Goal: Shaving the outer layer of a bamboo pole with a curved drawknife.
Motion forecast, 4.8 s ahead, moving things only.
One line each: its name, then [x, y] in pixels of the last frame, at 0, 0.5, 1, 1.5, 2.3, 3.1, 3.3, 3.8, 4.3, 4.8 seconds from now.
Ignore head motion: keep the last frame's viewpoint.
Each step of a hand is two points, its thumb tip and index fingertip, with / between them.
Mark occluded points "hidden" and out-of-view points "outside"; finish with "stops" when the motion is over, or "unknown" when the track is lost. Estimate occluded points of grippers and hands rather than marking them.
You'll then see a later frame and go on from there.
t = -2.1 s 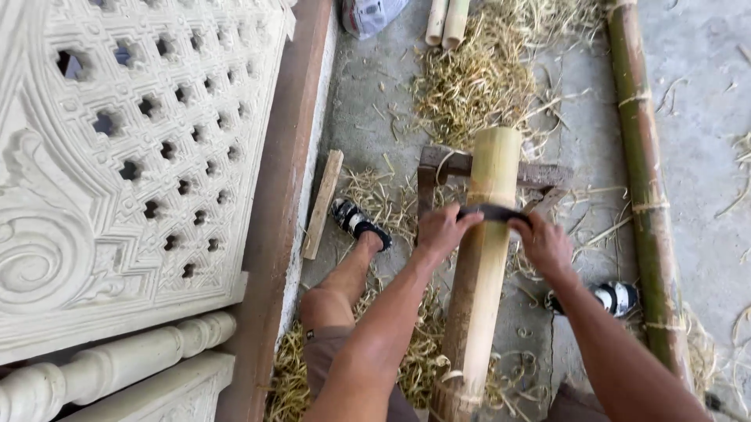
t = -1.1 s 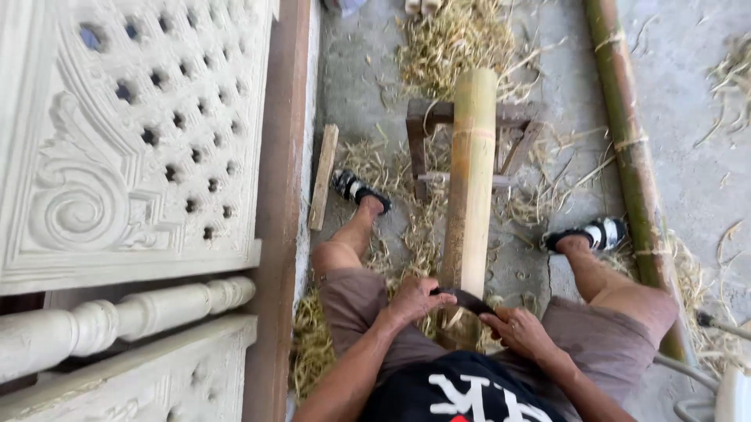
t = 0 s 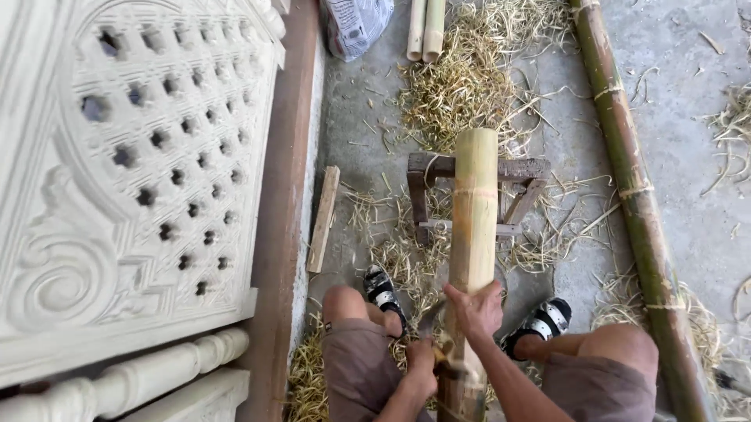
curved dark drawknife: [425, 328] [410, 313] [373, 269] [443, 222] [464, 147] [465, 288] [468, 236] [474, 155] [472, 237] [468, 300]
left hand: [428, 337]/[435, 343] [412, 326]/[420, 331] [373, 292]/[384, 305] [426, 236]/[417, 253] [453, 151]/[434, 165] [451, 276]/[429, 288] [453, 234]/[437, 249] [463, 162]/[443, 175] [460, 244]/[438, 255] [457, 303]/[433, 315]
right hand: [443, 288]/[491, 288] [449, 285]/[490, 281] [452, 285]/[493, 277] [520, 259]/[535, 259] [481, 150]/[496, 157] [493, 293]/[506, 298] [491, 244]/[499, 251] [492, 159]/[504, 167] [490, 243]/[510, 255] [493, 315]/[499, 322]

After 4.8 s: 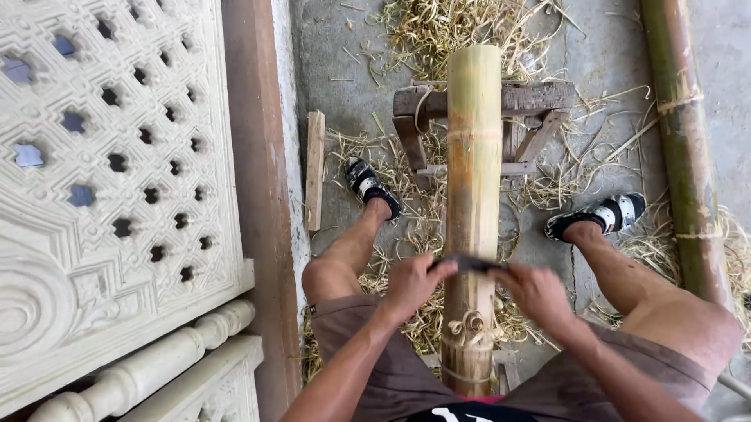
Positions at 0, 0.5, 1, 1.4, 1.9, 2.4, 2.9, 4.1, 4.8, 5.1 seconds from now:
curved dark drawknife: [469, 263] [478, 65] [482, 126] [479, 238] [475, 226] [479, 85] [483, 193] [481, 85] [477, 266] [467, 323]
left hand: [455, 271]/[430, 281] [463, 78]/[440, 90] [466, 139]/[441, 153] [462, 250]/[436, 258] [459, 234]/[436, 246] [463, 89]/[442, 95] [467, 206]/[440, 216] [468, 95]/[440, 106] [465, 274]/[438, 282] [461, 322]/[432, 326]
right hand: [497, 276]/[504, 280] [499, 76]/[516, 79] [503, 134]/[522, 137] [502, 246]/[520, 256] [496, 238]/[509, 241] [496, 91]/[503, 80] [502, 203]/[521, 212] [500, 92]/[511, 93] [499, 274]/[510, 283] [491, 332]/[498, 335]

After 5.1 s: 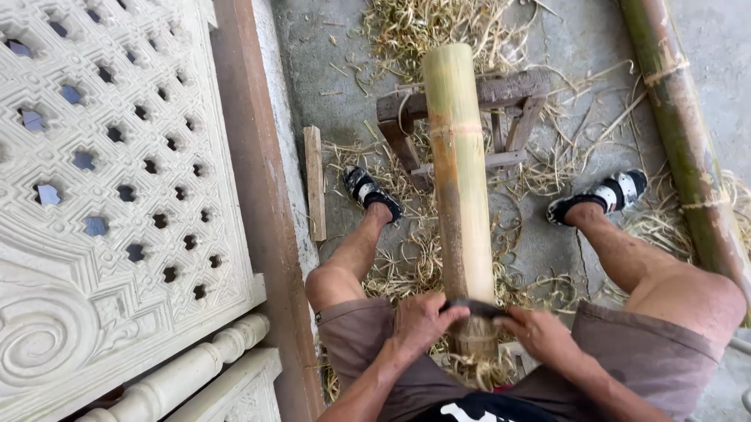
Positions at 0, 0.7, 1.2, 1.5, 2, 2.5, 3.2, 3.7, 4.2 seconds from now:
curved dark drawknife: [474, 307] [464, 99] [480, 225] [479, 322] [461, 156] [473, 306] [440, 74] [450, 124] [465, 257]
left hand: [467, 305]/[439, 312] [453, 113]/[427, 126] [467, 236]/[444, 245] [470, 323]/[443, 324] [446, 170]/[428, 184] [459, 310]/[435, 310] [426, 87]/[410, 101] [437, 136]/[421, 148] [448, 265]/[428, 270]
right hand: [500, 314]/[509, 318] [478, 108]/[493, 101] [499, 230]/[513, 237] [499, 339]/[514, 339] [479, 163]/[499, 163] [499, 314]/[517, 321] [462, 77]/[480, 81] [470, 124]/[486, 121] [500, 276]/[507, 258]

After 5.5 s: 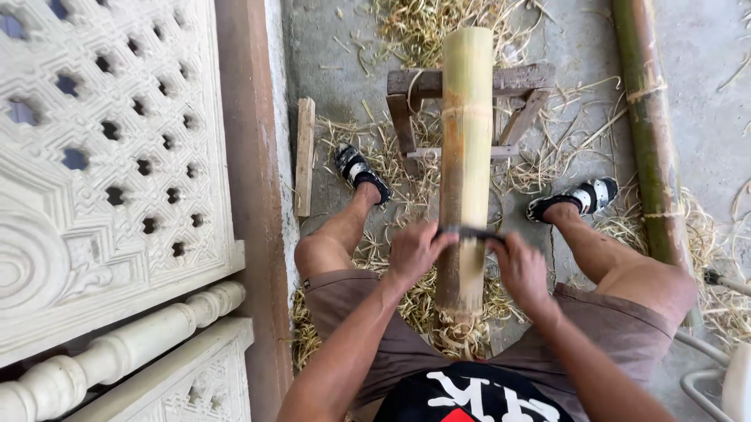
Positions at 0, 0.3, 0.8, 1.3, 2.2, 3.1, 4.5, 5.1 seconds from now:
curved dark drawknife: [468, 232] [457, 291] [381, 226] [428, 262] [405, 161] [462, 87] [465, 64] [467, 142]
short, partly shaved bamboo pole: [465, 197] [465, 197] [465, 195] [470, 206] [459, 216] [458, 208] stops
left hand: [457, 238]/[432, 244] [445, 298]/[418, 302] [384, 240]/[391, 248] [425, 272]/[432, 285] [386, 190]/[390, 202] [448, 98]/[426, 114] [453, 74]/[429, 91] [452, 153]/[431, 166]
right hand: [492, 243]/[501, 251] [485, 306]/[495, 314] [462, 241]/[485, 235] [444, 238]/[490, 227] [458, 237]/[488, 220] [484, 94]/[498, 100] [485, 67]/[498, 78] [485, 148]/[500, 155]

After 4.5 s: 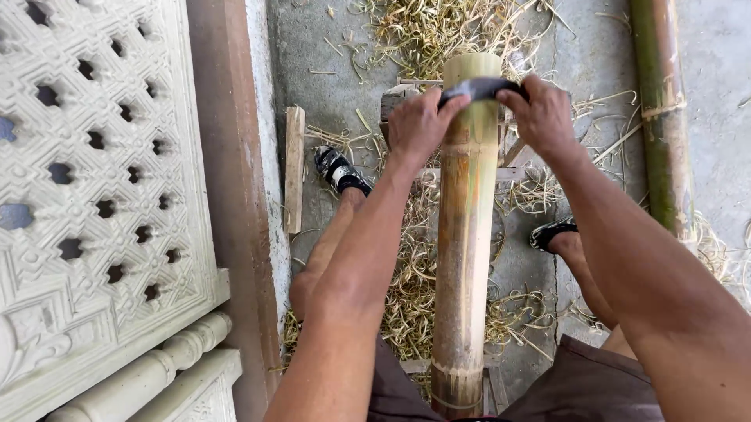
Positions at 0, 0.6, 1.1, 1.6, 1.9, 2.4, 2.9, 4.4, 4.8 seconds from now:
curved dark drawknife: [480, 88] [480, 178] [474, 324] [479, 190] [483, 85] [486, 174] [475, 336] [483, 193] [480, 294]
left hand: [466, 101]/[438, 117] [462, 192]/[437, 202] [461, 336]/[431, 338] [464, 202]/[435, 214] [469, 97]/[440, 110] [473, 190]/[442, 197] [468, 355]/[433, 355] [471, 212]/[439, 219] [466, 307]/[437, 313]
right hand: [503, 92]/[517, 102] [499, 186]/[516, 192] [497, 333]/[513, 343] [499, 196]/[509, 200] [500, 94]/[518, 96] [500, 185]/[526, 191] [495, 344]/[513, 353] [501, 200]/[516, 206] [498, 300]/[516, 310]

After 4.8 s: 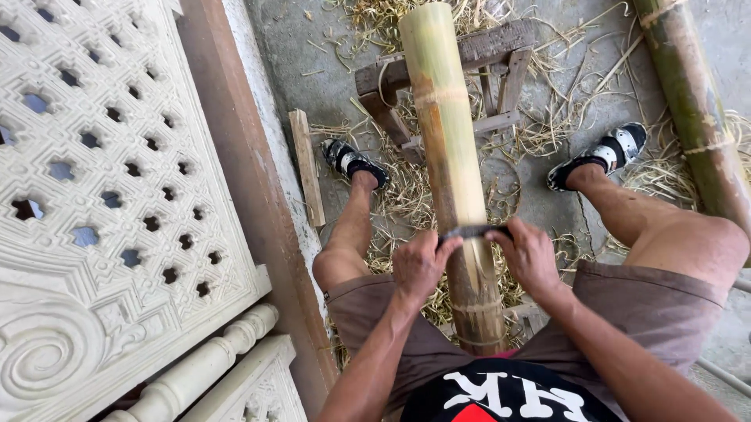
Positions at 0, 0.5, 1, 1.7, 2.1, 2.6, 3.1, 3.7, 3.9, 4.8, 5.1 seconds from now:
curved dark drawknife: [472, 231] [466, 183] [444, 60] [475, 232] [474, 293] [460, 197] [478, 300] [468, 255] [471, 301] [418, 77] [430, 122]
left hand: [459, 243]/[436, 255] [452, 192]/[433, 208] [428, 76]/[410, 96] [467, 245]/[440, 258] [470, 306]/[442, 314] [447, 211]/[427, 224] [471, 311]/[443, 314] [453, 268]/[430, 280] [459, 308]/[433, 308] [401, 96]/[390, 115] [415, 133]/[406, 149]
right hand: [490, 234]/[510, 241] [488, 188]/[498, 192] [462, 58]/[470, 60] [497, 234]/[514, 239] [501, 300]/[512, 299] [476, 201]/[496, 201] [501, 311]/[516, 312] [492, 263]/[510, 267] [497, 309]/[516, 311] [438, 74]/[458, 73] [447, 116]/[467, 113]

